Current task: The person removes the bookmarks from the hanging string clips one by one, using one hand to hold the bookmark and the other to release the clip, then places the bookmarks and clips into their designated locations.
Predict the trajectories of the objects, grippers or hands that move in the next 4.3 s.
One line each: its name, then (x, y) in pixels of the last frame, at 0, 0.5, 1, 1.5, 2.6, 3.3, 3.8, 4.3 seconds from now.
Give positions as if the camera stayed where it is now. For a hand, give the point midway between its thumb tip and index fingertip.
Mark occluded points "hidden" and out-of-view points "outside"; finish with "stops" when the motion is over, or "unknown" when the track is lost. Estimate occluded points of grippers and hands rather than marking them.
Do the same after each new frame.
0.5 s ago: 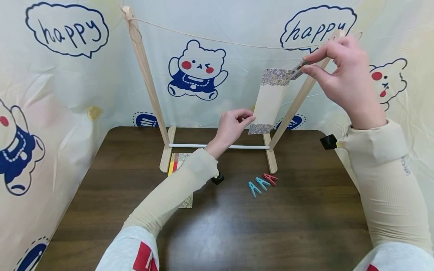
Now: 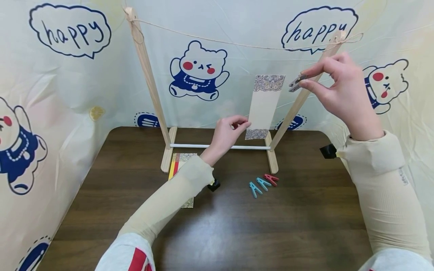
cream bookmark with patterned ends: (264, 108) (263, 116) (258, 122) (249, 129) (235, 143) (230, 149) (226, 153) (220, 158)
gray clothespin: (296, 83) (294, 96) (292, 106) (287, 115) (276, 141) (271, 149) (268, 153) (267, 158)
left hand: (244, 123) (243, 131) (238, 137) (230, 143) (218, 157) (213, 163) (210, 167) (204, 172)
right hand: (297, 78) (295, 93) (291, 104) (287, 114) (277, 140) (269, 151) (266, 153) (264, 157)

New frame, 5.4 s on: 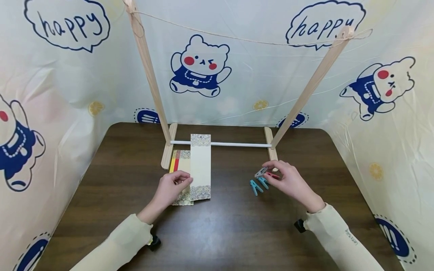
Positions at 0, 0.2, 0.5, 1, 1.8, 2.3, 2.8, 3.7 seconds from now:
cream bookmark with patterned ends: (201, 167) (198, 169) (195, 171) (191, 172) (188, 175) stops
gray clothespin: (262, 173) (263, 173) (263, 174) (262, 170) (256, 175) (252, 178) (250, 181) (248, 187)
left hand: (185, 179) (182, 180) (179, 181) (175, 182) (173, 184) (172, 183) (171, 185) (173, 179)
right hand: (258, 173) (258, 174) (257, 172) (261, 172) (252, 178) (247, 182) (245, 185) (243, 190)

